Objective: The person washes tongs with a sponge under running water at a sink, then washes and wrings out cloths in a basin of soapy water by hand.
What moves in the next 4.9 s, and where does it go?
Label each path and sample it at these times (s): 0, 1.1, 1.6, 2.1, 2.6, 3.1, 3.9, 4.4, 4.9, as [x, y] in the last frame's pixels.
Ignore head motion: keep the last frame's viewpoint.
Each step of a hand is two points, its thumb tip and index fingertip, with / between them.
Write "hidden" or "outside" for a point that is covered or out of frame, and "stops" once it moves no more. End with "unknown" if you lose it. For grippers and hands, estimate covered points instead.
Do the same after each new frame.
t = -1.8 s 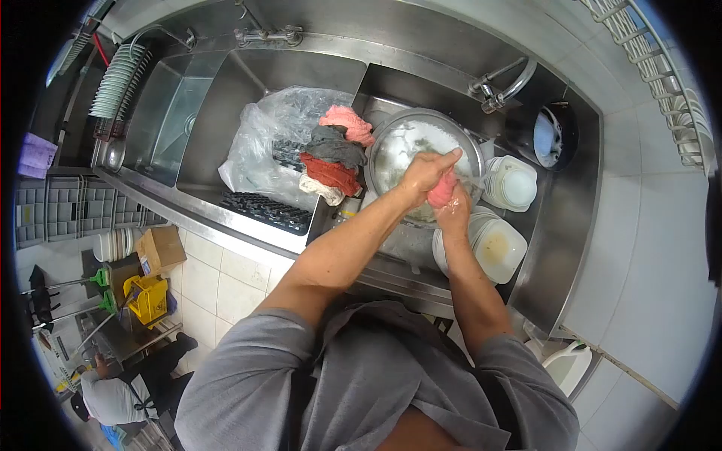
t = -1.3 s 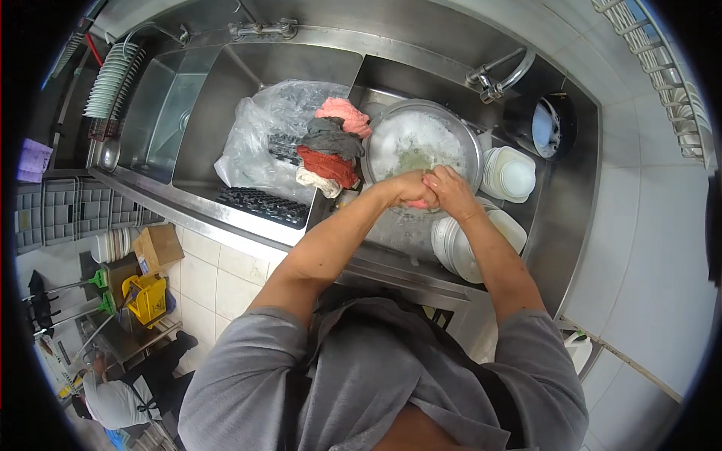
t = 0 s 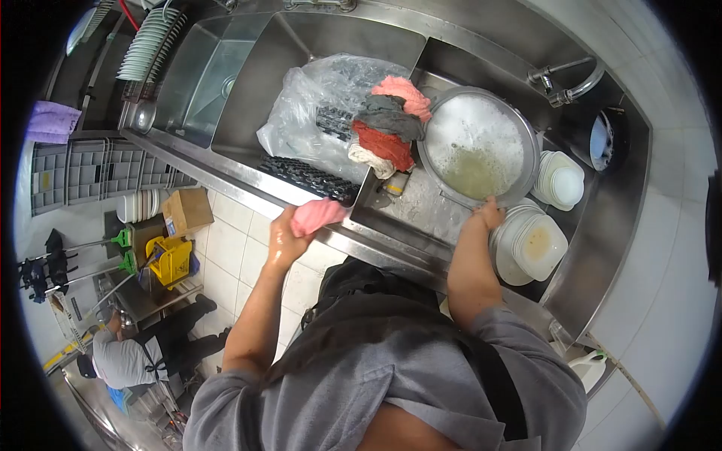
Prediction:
pink cloth: [317, 215] [243, 243] [247, 240] [253, 214] [457, 158] stops
round metal basin: [478, 148] [468, 166] [486, 155] [481, 140] [481, 140] [477, 143] [476, 148] [439, 168] [383, 213]
left hand: [316, 227]/[304, 214] [236, 255]/[225, 251] [241, 252]/[229, 247] [257, 229]/[243, 218] [467, 176]/[447, 150] [294, 243]/[291, 231] [295, 309]/[293, 306] [277, 315]/[282, 312] [300, 295]/[303, 296]
right hand: [487, 195]/[491, 198] [494, 163]/[501, 169] [506, 161]/[510, 169] [482, 199]/[478, 208] [548, 113]/[558, 107] [503, 119]/[506, 110] [493, 145]/[491, 137] [404, 199]/[410, 192] [350, 190]/[357, 180]

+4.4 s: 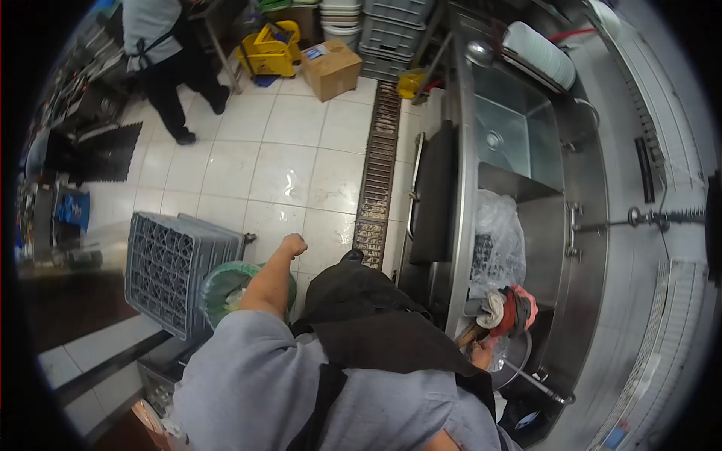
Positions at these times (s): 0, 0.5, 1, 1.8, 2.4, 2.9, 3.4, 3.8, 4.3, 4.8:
round metal basin: [508, 359] [490, 350] [501, 359] stops
left hand: [301, 249]/[302, 250] [322, 260]/[318, 261] [309, 236]/[307, 235] [305, 255]/[304, 254] [327, 241]/[325, 239] [318, 249]/[318, 245] [343, 246]/[343, 239] [317, 245]/[310, 246] [315, 251]/[311, 252] [309, 246]/[305, 246]
right hand: [475, 343]/[478, 344] [496, 323]/[499, 323] [469, 344]/[472, 343] [482, 342]/[484, 343] [472, 355]/[475, 355] [469, 360]/[472, 360] [473, 336]/[475, 336] [456, 346]/[457, 347] [474, 329]/[475, 328] [463, 336]/[466, 338]

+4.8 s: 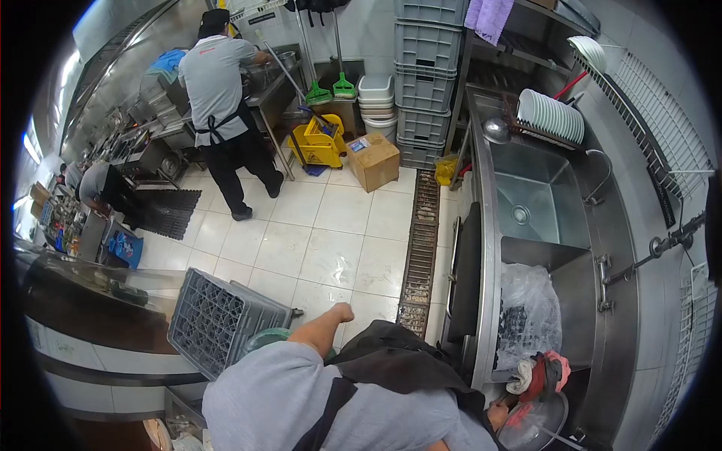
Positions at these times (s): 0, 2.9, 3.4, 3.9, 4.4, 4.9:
left hand: [349, 318]/[345, 319] [356, 319]/[355, 320] [353, 321]/[352, 322] [352, 320]/[350, 321] [312, 340]/[310, 340] [312, 373]/[312, 370]

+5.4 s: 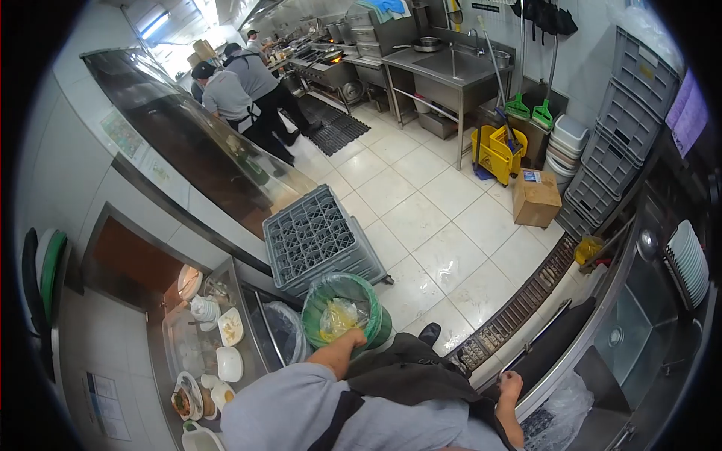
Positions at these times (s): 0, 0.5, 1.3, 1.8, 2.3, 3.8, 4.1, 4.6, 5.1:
left hand: [363, 342]/[361, 342] [406, 297]/[406, 296] [372, 299]/[372, 302] [376, 299]/[374, 300] [378, 298]/[377, 298] [442, 354]/[447, 347] [471, 381]/[476, 376] outside outside
right hand: [504, 375]/[504, 374] [516, 352]/[518, 351] [496, 333]/[499, 330] [497, 347]/[499, 346] [491, 344]/[495, 343] outside outside outside outside

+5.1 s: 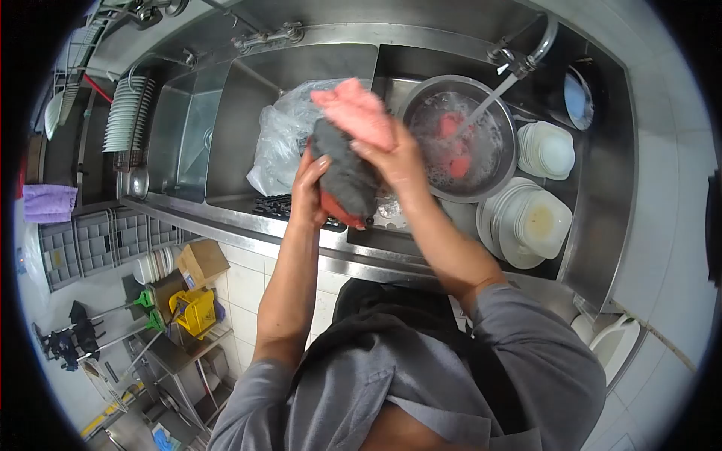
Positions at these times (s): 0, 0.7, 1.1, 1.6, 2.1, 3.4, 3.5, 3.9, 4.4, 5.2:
dark red cloth: [338, 209] [473, 127] [462, 116] [469, 104] [484, 114] [462, 126] [480, 121] [479, 124] [474, 98] [484, 119]
salmon pink cloth: [355, 112] [479, 157] stops
dark grey cloth: [344, 167] [476, 149] stops
left hand: [327, 158]/[331, 137] [499, 110]/[497, 100] [498, 103]/[499, 99] [464, 108]/[463, 97] [486, 95]/[500, 102] [474, 107]/[476, 97] [478, 116]/[481, 110] [490, 108]/[497, 109] [486, 78]/[487, 82] [485, 85]/[490, 94]
right hand: [361, 145]/[380, 117] [517, 170]/[517, 167] [496, 108]/[504, 103] [496, 92]/[495, 87] [498, 102]/[504, 111] [484, 104]/[483, 98] [505, 102]/[503, 98] [482, 106]/[480, 121] [468, 109]/[476, 96] [484, 134]/[505, 110]

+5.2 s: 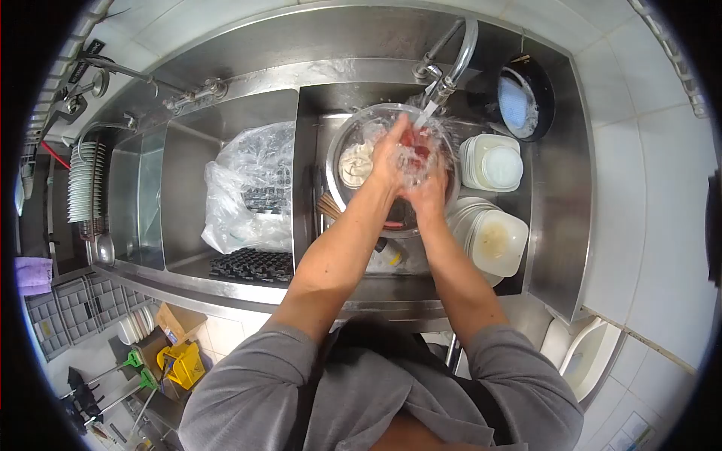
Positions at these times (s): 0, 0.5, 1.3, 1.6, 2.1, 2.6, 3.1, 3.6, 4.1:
dark red cloth: [415, 149] [399, 163] [387, 212] [395, 175] [368, 215] [285, 292] [170, 346] [180, 368] [159, 340]
left hand: [405, 116]/[413, 124] [412, 162]/[414, 152] [403, 209]/[398, 212] [396, 190]/[392, 186] [360, 214]/[356, 204] [278, 310]/[277, 290] [153, 337]/[154, 325] [167, 363]/[159, 352] [176, 342]/[174, 320]
right hand: [411, 171]/[430, 140] [408, 143]/[399, 130] [409, 194]/[397, 181] [402, 171]/[398, 166] [368, 217]/[374, 207] [292, 296]/[293, 255] [196, 357]/[182, 357] [182, 367]/[178, 354] [145, 355]/[141, 342]

